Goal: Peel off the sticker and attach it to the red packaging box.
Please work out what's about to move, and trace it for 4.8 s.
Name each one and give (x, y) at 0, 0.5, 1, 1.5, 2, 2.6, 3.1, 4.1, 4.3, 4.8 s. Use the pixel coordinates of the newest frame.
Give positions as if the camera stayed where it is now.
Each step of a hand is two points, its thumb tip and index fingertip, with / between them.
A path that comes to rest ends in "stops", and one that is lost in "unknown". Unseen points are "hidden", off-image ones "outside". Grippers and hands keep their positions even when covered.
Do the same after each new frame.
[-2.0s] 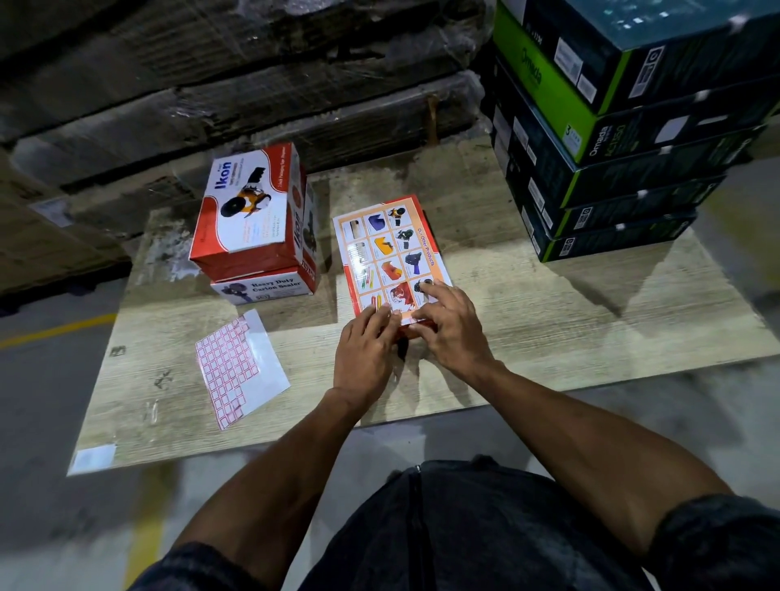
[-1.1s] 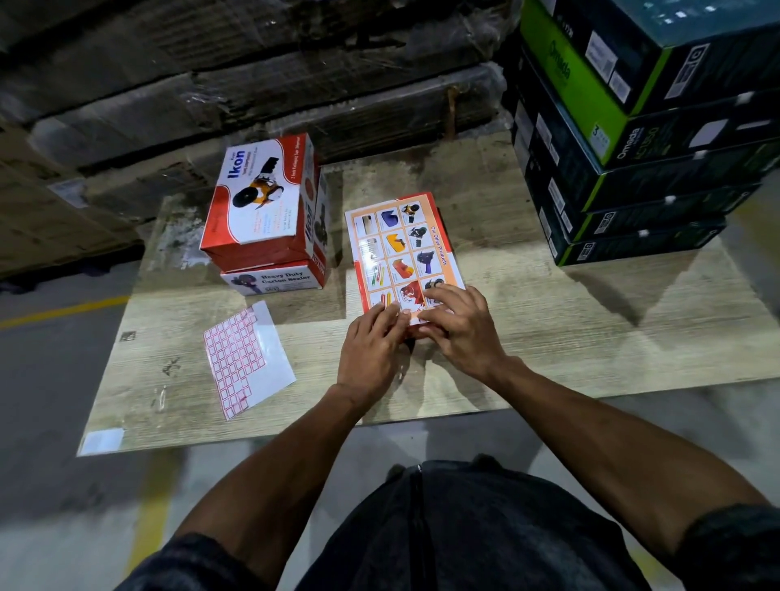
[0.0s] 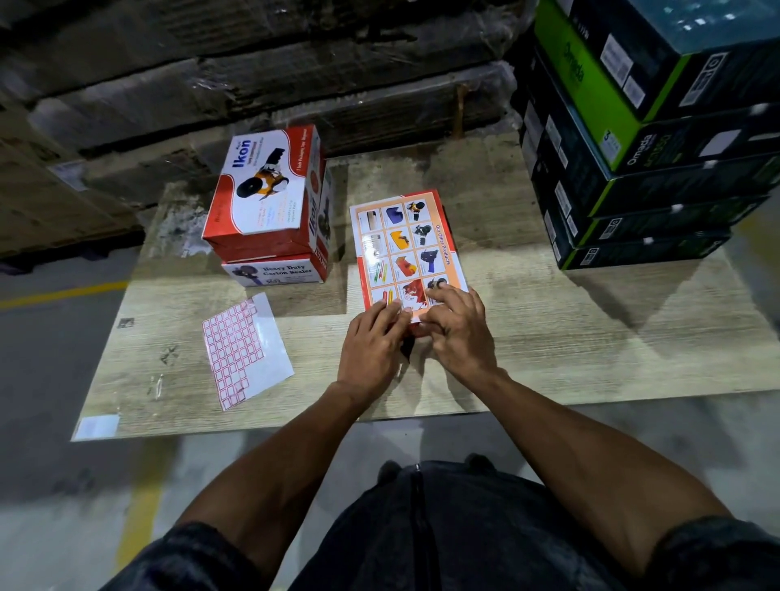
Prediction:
red and white Ikon tape dispenser box: (407, 256) (408, 257) (406, 258) (406, 259) (407, 261) (406, 260) (406, 258) (410, 267) (408, 266) (409, 272)
left hand: (394, 350)/(402, 315) (397, 353)/(401, 314) (399, 355)/(401, 315) (403, 354)/(401, 314) (395, 328)/(393, 304) (386, 350)/(392, 316) (385, 344)/(392, 314) (388, 343)/(392, 319) (388, 344)/(392, 321) (388, 345)/(390, 328)
right hand: (426, 327)/(424, 323) (429, 325)/(425, 309) (422, 313)/(462, 271) (422, 313)/(462, 266) (431, 331)/(433, 287) (422, 328)/(424, 318) (424, 326)/(422, 323) (430, 321)/(455, 275) (419, 323)/(461, 268) (410, 331)/(450, 290)

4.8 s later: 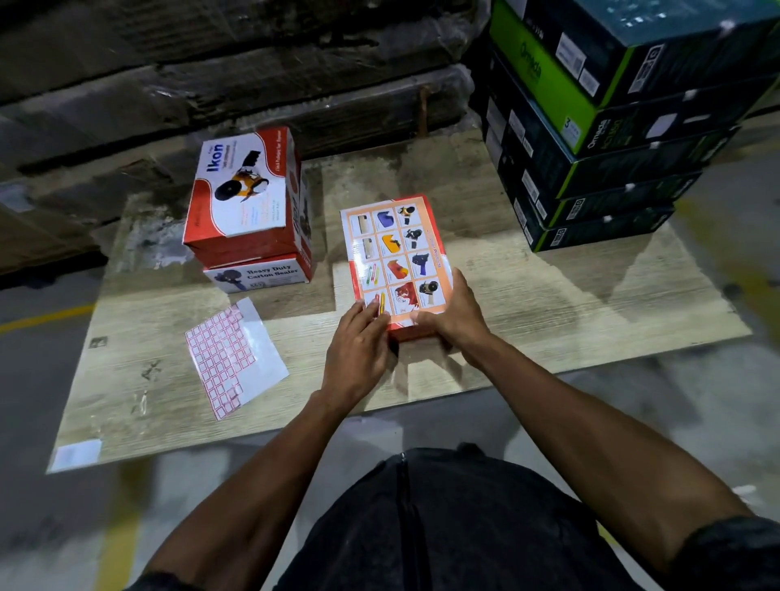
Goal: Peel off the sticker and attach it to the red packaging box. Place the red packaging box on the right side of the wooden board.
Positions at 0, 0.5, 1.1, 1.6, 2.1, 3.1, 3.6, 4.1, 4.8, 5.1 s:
red and white Ikon tape dispenser box: (397, 262) (396, 277) (441, 204) (462, 181) (469, 179) stops
red and white Ikon tape dispenser box: (241, 195) (241, 195) (241, 195) (241, 195) (241, 195) (241, 195) (239, 191) (285, 203) (377, 270) (369, 270)
left hand: (384, 333)/(383, 318) (376, 303)/(360, 270) (426, 228)/(404, 202) (462, 199)/(440, 181) (456, 238)/(457, 193) (264, 272)/(246, 243) (224, 253)/(195, 208) (246, 264)/(232, 219) (357, 330)/(328, 291) (350, 309)/(305, 281)
right hand: (404, 317)/(437, 276) (395, 298)/(430, 262) (447, 223)/(479, 191) (481, 198)/(488, 178) (500, 224)/(493, 181) (311, 237)/(327, 206) (259, 250)/(269, 187) (297, 263)/(313, 211) (401, 330)/(414, 281) (407, 340)/(416, 265)

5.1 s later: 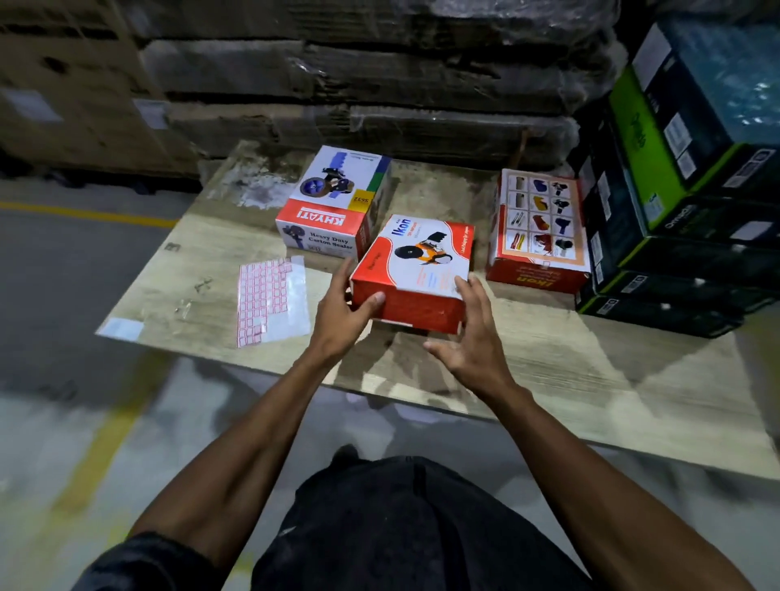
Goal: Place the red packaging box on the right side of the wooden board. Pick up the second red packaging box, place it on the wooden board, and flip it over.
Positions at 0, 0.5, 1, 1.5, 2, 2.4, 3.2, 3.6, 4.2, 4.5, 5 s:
red and white Ikon tape dispenser box: (414, 268) (413, 271) (406, 295) (413, 274) (415, 217) (404, 223) (413, 275) stops
left hand: (384, 293)/(356, 256) (363, 271)/(362, 268) (368, 293)/(356, 289) (388, 259)/(372, 234) (386, 229)/(355, 161) (365, 213)/(342, 180) (373, 331)/(369, 297) (379, 330)/(371, 302) (314, 343)/(307, 322) (253, 340)/(251, 324) (238, 329)/(245, 318)
right hand: (424, 342)/(458, 278) (435, 335)/(453, 282) (430, 311)/(460, 292) (429, 255)/(454, 253) (425, 241)/(477, 179) (412, 252)/(472, 182) (428, 342)/(431, 303) (433, 341)/(436, 307) (365, 355)/(357, 333) (305, 334)/(303, 325) (256, 320)/(259, 315)

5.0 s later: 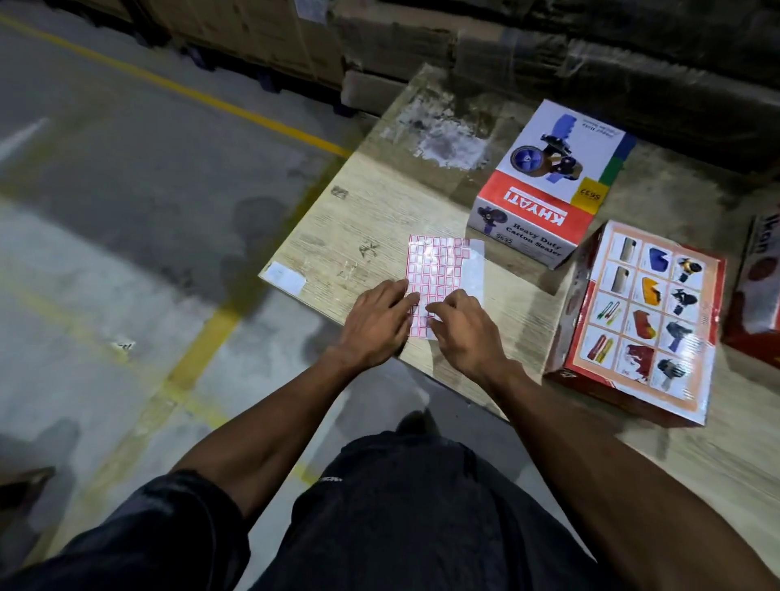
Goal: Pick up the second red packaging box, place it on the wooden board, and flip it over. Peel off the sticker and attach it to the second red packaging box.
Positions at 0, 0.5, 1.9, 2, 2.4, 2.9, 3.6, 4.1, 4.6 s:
red and white Ikon tape dispenser box: (640, 320) (640, 320) (640, 320) (640, 320) (641, 316) (646, 290) (658, 297) (675, 304) (674, 304)
small white sticker with red border: hidden hidden (554, 301) (608, 328) hidden hidden (714, 405) (715, 400) (707, 393)
left hand: (409, 319)/(411, 302) (407, 318)/(410, 300) (485, 321)/(488, 299) (528, 338)/(533, 307) (613, 390)/(604, 364) (629, 368)/(613, 345) (638, 379)/(660, 354) (677, 391)/(685, 363) (677, 387)/(685, 364)
right hand: (433, 317)/(431, 307) (431, 325)/(431, 321) (559, 317)/(557, 305) (612, 349)/(612, 332) (664, 421)/(682, 392) (697, 389)/(707, 373) (718, 422)/(701, 392) (720, 420)/(708, 385) (722, 420)/(716, 387)

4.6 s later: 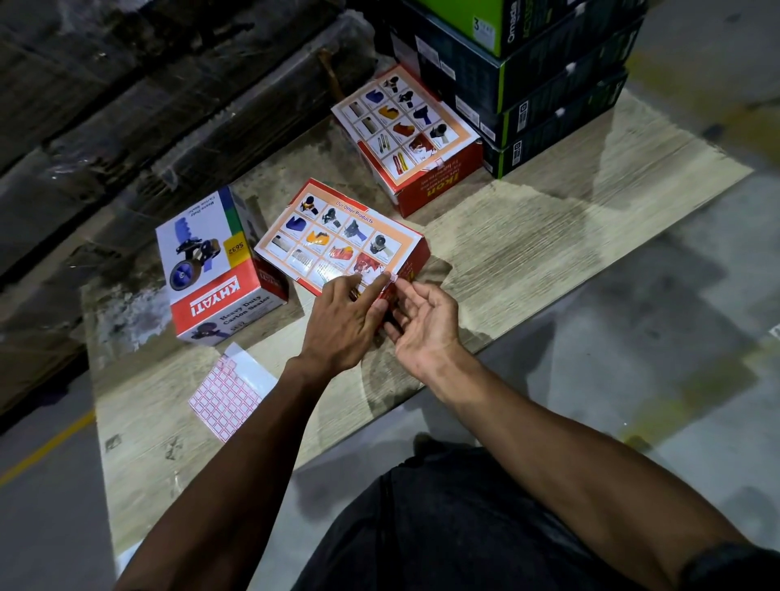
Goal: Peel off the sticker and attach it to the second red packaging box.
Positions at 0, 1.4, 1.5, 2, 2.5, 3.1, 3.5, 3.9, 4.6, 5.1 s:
left hand: (378, 296)/(379, 269) (379, 306)/(379, 278) (379, 306)/(380, 279) (377, 300)/(380, 271) (377, 301)/(381, 272) (378, 313)/(379, 279) (377, 316)/(377, 283) (379, 317)/(377, 282) (368, 318)/(369, 284) (374, 319)/(369, 284)
right hand: (410, 284)/(386, 272) (393, 281)/(404, 284) (398, 280)/(404, 283) (400, 278)/(403, 283) (398, 279)/(400, 286) (393, 278)/(404, 293) (393, 276)/(395, 289) (401, 271)/(420, 274) (394, 287)/(380, 244) (394, 286)/(380, 246)

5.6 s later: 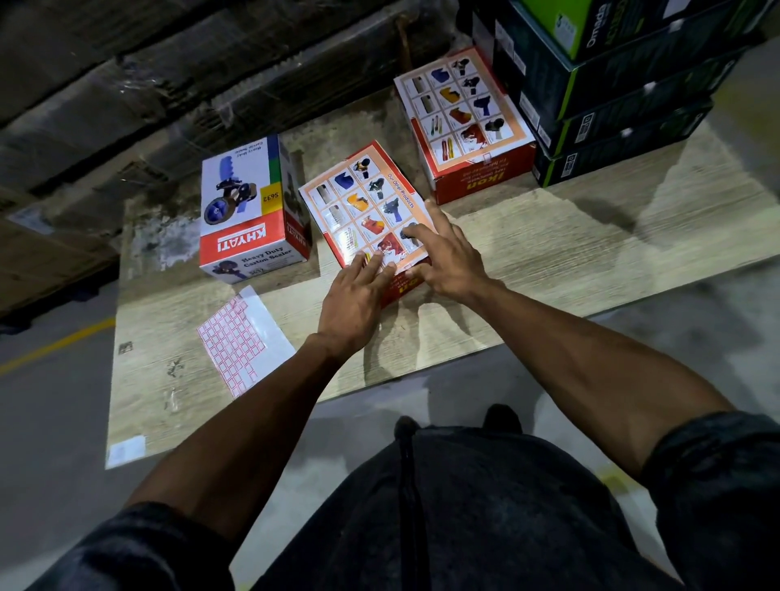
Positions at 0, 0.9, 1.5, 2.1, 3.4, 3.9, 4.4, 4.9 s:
left hand: (382, 295)/(387, 263) (377, 290)/(373, 281) (376, 294)/(370, 279) (376, 297)/(370, 279) (372, 294)/(366, 277) (372, 297)/(370, 287) (374, 294)/(370, 285) (382, 301)/(374, 265)
right hand: (410, 270)/(406, 231) (406, 260)/(416, 211) (401, 263)/(417, 211) (404, 262)/(412, 216) (408, 276)/(402, 262) (416, 276)/(406, 273) (413, 279)/(403, 251) (411, 274)/(408, 245)

